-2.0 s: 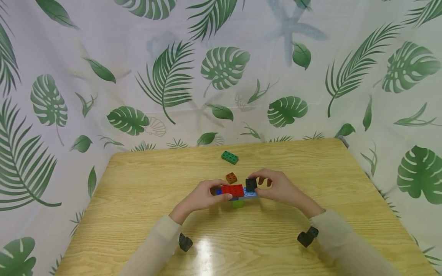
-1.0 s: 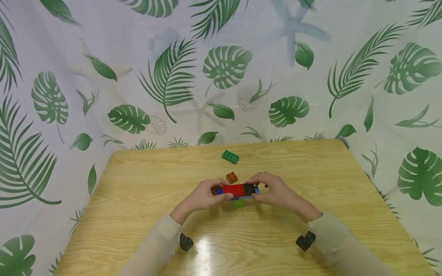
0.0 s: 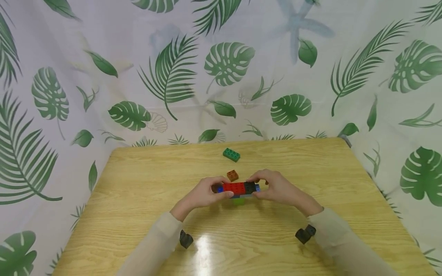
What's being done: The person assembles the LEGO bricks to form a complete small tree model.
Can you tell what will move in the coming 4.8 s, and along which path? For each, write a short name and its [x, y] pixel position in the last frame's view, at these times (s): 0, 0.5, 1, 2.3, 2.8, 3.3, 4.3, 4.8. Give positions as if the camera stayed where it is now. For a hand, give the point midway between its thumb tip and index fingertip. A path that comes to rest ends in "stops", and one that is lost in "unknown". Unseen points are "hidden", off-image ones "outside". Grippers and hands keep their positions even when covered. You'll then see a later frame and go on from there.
green rectangular LEGO brick: [231, 155] [231, 155] [231, 155] [232, 154] [234, 153] [236, 158] [239, 183] [240, 185]
right hand: [255, 184] [248, 166] [247, 156] [242, 155] [244, 154] [248, 158] [253, 179] [253, 181]

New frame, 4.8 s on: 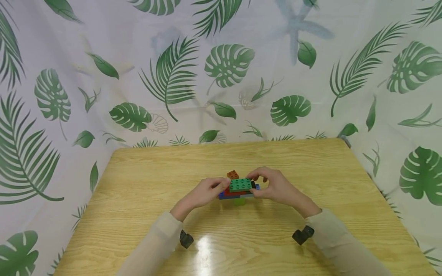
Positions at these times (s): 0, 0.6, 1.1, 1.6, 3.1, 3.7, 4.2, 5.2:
orange-brown square LEGO brick: [233, 175] [233, 175] [233, 175] [233, 175] [232, 173] [235, 173] [237, 178] [240, 183]
left hand: [237, 181] [239, 181] [239, 182] [231, 172] [238, 170] [239, 170] [241, 174] [244, 180]

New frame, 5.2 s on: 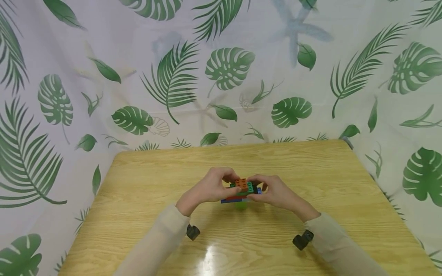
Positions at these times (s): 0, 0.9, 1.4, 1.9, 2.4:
black square LEGO brick: [255, 189] [255, 188] [248, 175] [242, 171] [241, 172]
green rectangular LEGO brick: [242, 189] [242, 189] [236, 174] [232, 165] [232, 167]
orange-brown square LEGO brick: [241, 185] [242, 185] [235, 167] [231, 159] [231, 162]
LEGO tree model with red and blue tiers and lime trunk: [240, 199] [241, 198] [236, 185] [234, 177] [233, 177]
left hand: [245, 182] [242, 185] [233, 177] [231, 169] [230, 172]
right hand: [251, 185] [251, 185] [246, 170] stops

